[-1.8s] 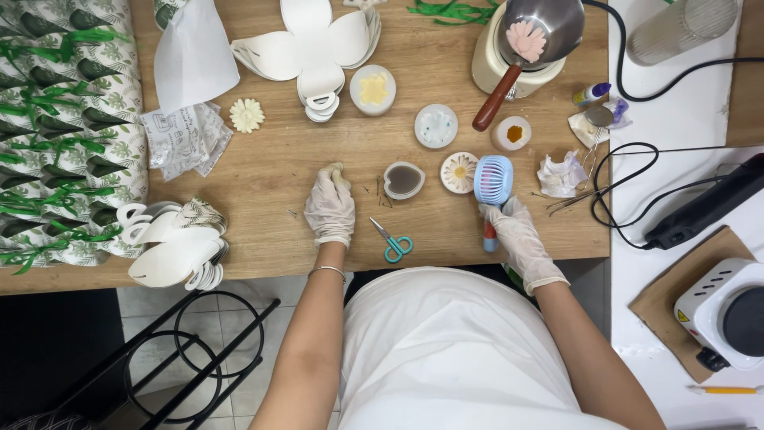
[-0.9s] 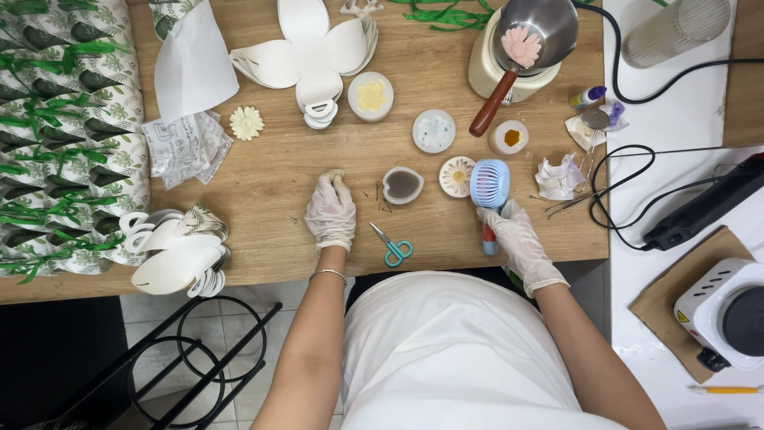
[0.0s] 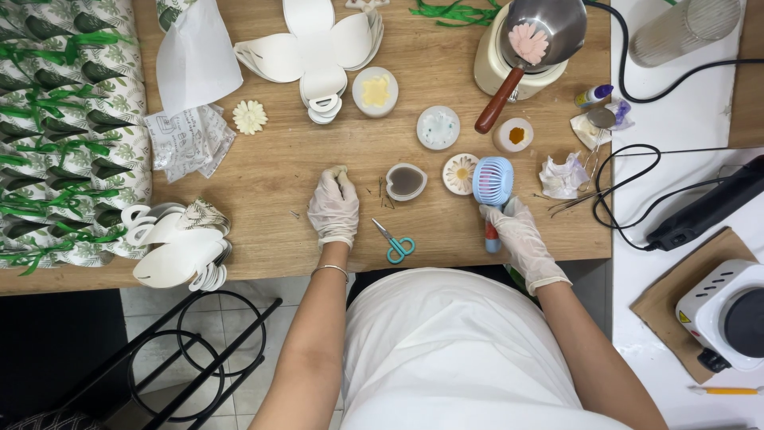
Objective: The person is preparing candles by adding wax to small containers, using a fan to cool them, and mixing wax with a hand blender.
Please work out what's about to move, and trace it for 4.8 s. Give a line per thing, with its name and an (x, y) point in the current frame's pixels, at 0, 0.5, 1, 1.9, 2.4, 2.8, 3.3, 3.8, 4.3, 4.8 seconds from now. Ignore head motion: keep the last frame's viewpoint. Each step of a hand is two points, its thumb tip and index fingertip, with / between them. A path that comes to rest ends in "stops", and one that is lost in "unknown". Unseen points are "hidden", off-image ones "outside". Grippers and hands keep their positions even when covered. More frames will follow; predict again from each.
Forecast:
blue handheld fan: (493, 186) (492, 187) (493, 187) (492, 187) (491, 187) (490, 187) (480, 184) (442, 172) (443, 171) (434, 172)
small teal scissors: (394, 242) (394, 242) (394, 242) (394, 242) (394, 242) (394, 242) (394, 242) (394, 242) (418, 239) (440, 236)
left hand: (343, 173)/(341, 170) (342, 172)/(341, 170) (343, 173)/(341, 171) (344, 173)/(342, 171) (343, 173)/(341, 171) (334, 176)/(333, 169) (483, 227)/(486, 203) (447, 196)/(420, 190) (449, 198)/(421, 187) (442, 200)/(413, 193)
right hand: (482, 209)/(486, 206) (483, 210)/(486, 206) (483, 210)/(487, 209) (482, 210)/(488, 209) (481, 210)/(487, 206) (479, 209)/(483, 202) (468, 212)/(478, 204) (438, 259)/(441, 248) (392, 261)/(401, 236) (454, 238)/(460, 233)

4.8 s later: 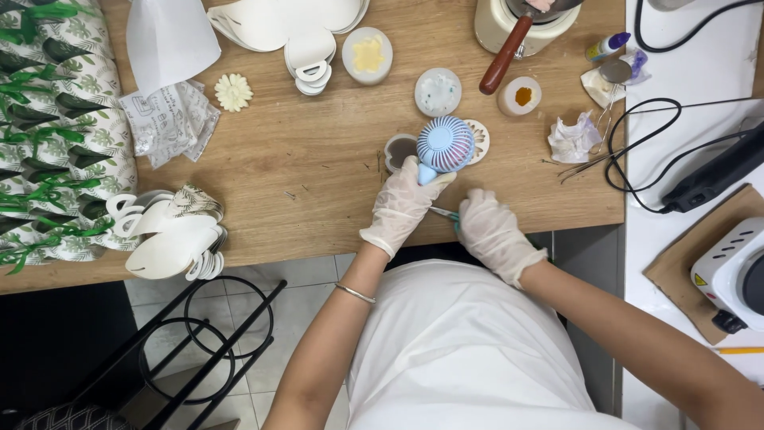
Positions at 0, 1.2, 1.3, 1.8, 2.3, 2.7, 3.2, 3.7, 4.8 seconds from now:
small teal scissors: (451, 216) (462, 101) (460, 101) (456, 102) (454, 104) (456, 102) (463, 93) (467, 85) (470, 86)
right hand: (465, 217)/(471, 211) (462, 124)/(479, 119) (460, 123)/(480, 119) (454, 122)/(485, 124) (449, 125)/(477, 119) (455, 123)/(479, 116) (469, 111)/(491, 94) (486, 100)/(502, 86) (496, 106)/(508, 96)

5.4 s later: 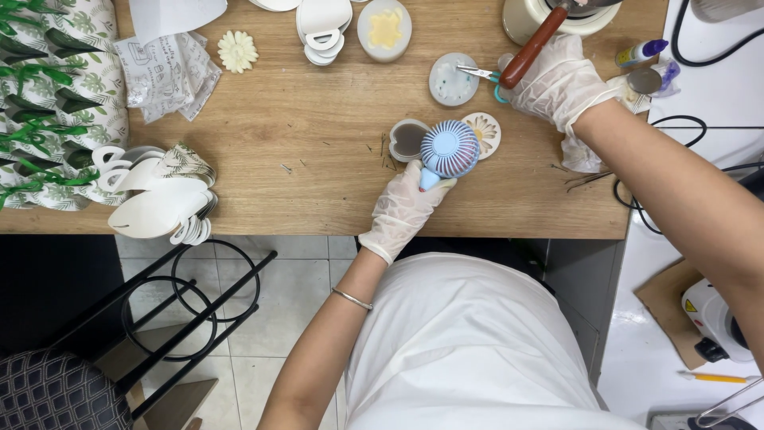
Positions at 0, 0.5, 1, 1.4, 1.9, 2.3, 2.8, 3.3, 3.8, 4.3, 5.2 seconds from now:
small teal scissors: (488, 75) (490, 75) (503, 65) (534, 138) (497, 130) (490, 122) (486, 124) (485, 124) (485, 124) (486, 122) (531, 180)
right hand: (509, 87)/(520, 81) (510, 84)/(521, 79) (519, 91)/(534, 75) (522, 154)/(544, 152) (492, 146)/(520, 139) (487, 139)/(513, 131) (484, 138)/(510, 133) (483, 138)/(507, 133) (484, 139)/(505, 132) (486, 140)/(506, 133) (522, 196)/(543, 192)

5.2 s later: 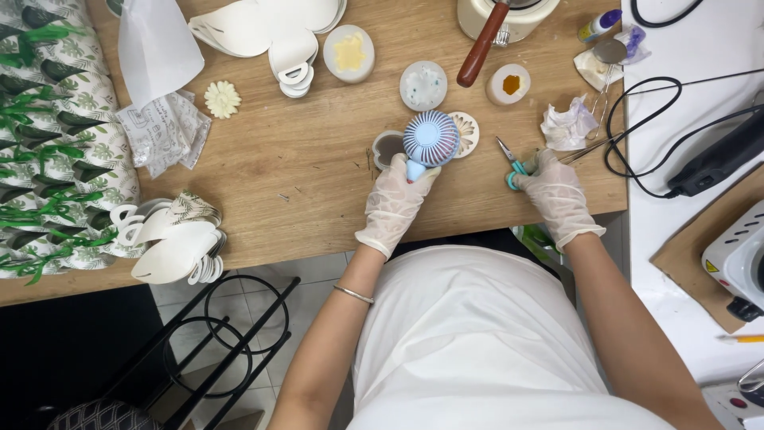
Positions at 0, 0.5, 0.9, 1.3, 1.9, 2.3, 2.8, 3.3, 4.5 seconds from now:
blue handheld fan: (430, 143) (427, 143) (425, 140) (426, 135) (467, 136) (520, 135) (516, 132) (510, 136) (510, 137)
small teal scissors: (513, 164) (515, 160) (514, 158) (518, 157) (543, 153) stops
left hand: (438, 171)/(409, 167) (438, 171)/(410, 168) (437, 167)/(411, 166) (439, 161)/(415, 164) (473, 179)/(458, 160) (471, 179)/(465, 161) (471, 173)/(457, 116) (472, 171)/(455, 118) (473, 170)/(448, 119)
right hand: (509, 180)/(530, 173) (508, 178)/(530, 172) (505, 174)/(526, 169) (507, 173)/(528, 167) (463, 174)/(470, 157) (504, 159)/(511, 146) (499, 157)/(504, 148) (495, 158)/(504, 152) (496, 159)/(503, 154)

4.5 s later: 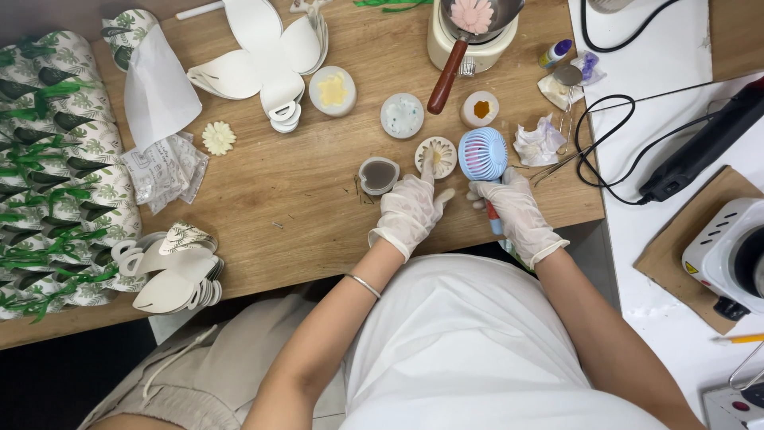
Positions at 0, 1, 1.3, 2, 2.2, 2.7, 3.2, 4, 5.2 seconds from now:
blue handheld fan: (483, 162) (463, 172) (460, 166) (456, 168) (459, 165) stops
metal spoon: (568, 84) (568, 84) (568, 84) (568, 84) (568, 84) (568, 84) (568, 84) (568, 84) (621, 68)
left hand: (451, 194)/(426, 149) (436, 229)/(405, 190) (444, 227)/(429, 216) (438, 231)/(427, 218) (431, 230)/(427, 218) (437, 229)/(428, 218) (441, 230)/(428, 217) (440, 229)/(421, 203) (498, 155)/(490, 142)
right hand: (473, 183)/(479, 178) (466, 195)/(481, 180) (462, 189)/(477, 174) (453, 189)/(470, 173) (454, 189)/(471, 177) (452, 188)/(469, 175) (451, 191)/(471, 174) (446, 187)/(474, 165) (632, 105)/(622, 118)

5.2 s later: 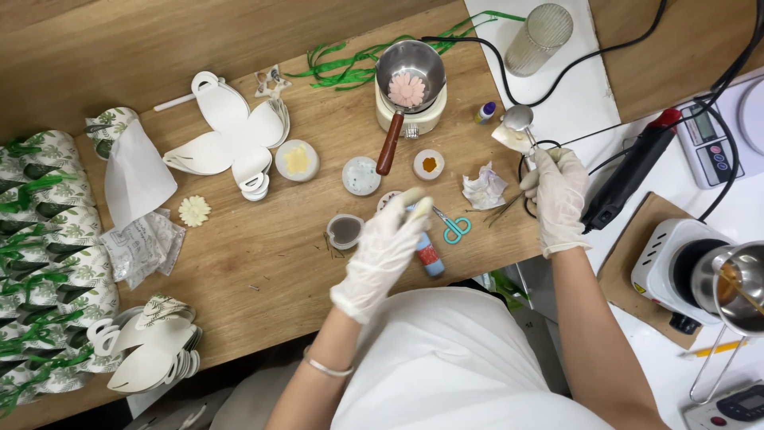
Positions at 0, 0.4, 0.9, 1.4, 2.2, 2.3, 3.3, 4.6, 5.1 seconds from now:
metal spoon: (522, 124) (538, 127) (541, 99) (412, 70) (412, 42) (417, 47) (414, 47) (418, 48) (421, 45)
wax-stained folded tissue: (511, 139) (512, 145) (511, 157) (488, 147) (488, 147) (488, 147) (488, 147) hidden hidden
steel saucepan with wooden handle: (411, 75) (411, 75) (411, 75) (409, 73) (405, 60) stops
left hand: (428, 206)/(423, 195) (526, 133)/(525, 122) (517, 163)/(509, 153) (406, 140)/(371, 129) (366, 118)/(375, 133) (399, 122)/(395, 130) (400, 114)/(403, 138) (406, 119)/(417, 131) (396, 123)/(403, 136)
right hand: (536, 152)/(532, 162) (553, 165)/(545, 169) (576, 133)/(567, 127) (436, 67)/(436, 65) (442, 43)/(446, 35) (447, 45)/(454, 41) (437, 47)/(431, 34) (435, 56)/(438, 53) (481, 99)/(493, 76)

